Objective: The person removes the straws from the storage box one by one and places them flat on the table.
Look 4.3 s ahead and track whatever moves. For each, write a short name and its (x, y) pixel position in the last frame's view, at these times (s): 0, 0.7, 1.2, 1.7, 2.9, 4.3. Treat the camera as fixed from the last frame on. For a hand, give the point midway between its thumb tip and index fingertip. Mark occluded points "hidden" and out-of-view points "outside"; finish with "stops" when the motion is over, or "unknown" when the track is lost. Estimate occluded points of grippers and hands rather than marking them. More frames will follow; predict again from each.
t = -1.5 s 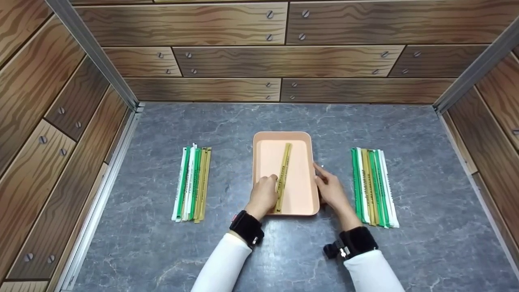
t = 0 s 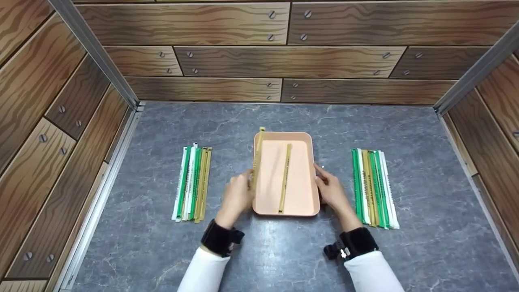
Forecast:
gold paper-wrapped straw: (257, 162) (198, 173) (197, 183) (195, 184) (195, 184) hidden
gold paper-wrapped straw: (285, 178) (285, 178) (285, 178) (285, 178) (285, 174) (197, 168)
left hand: (259, 181) (204, 187) (201, 191) (256, 184) (288, 191) (202, 187)

